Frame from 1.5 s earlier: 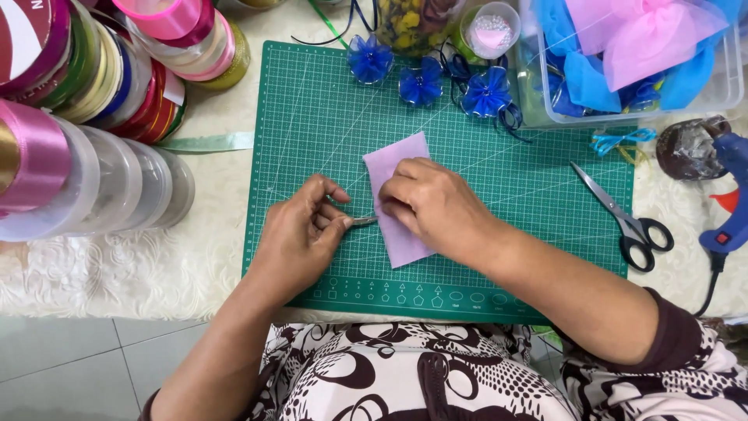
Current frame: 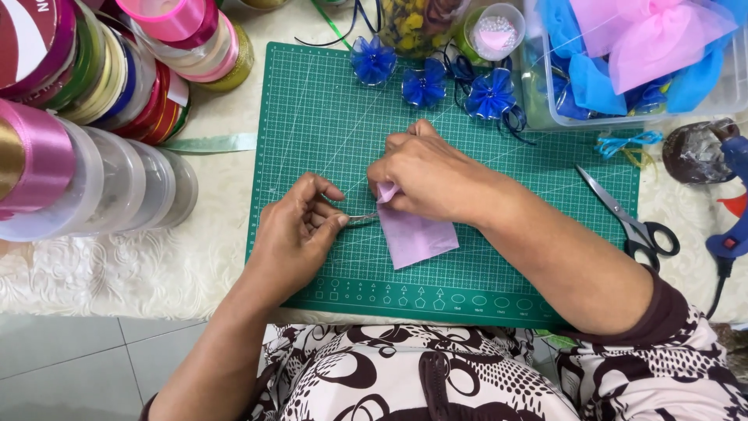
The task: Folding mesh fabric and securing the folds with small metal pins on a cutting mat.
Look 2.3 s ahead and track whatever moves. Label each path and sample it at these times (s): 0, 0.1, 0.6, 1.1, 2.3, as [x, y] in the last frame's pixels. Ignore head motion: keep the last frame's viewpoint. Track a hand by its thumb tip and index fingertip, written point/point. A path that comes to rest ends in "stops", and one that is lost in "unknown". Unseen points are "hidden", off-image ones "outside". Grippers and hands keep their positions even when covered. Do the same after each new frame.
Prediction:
left hand: [338, 218]/[340, 199] [336, 216]/[337, 199] [340, 213]/[340, 196] [352, 216]/[352, 197] [360, 212]/[361, 179]
right hand: [386, 207]/[389, 203] [387, 206]/[389, 201] [384, 206]/[416, 204] stops

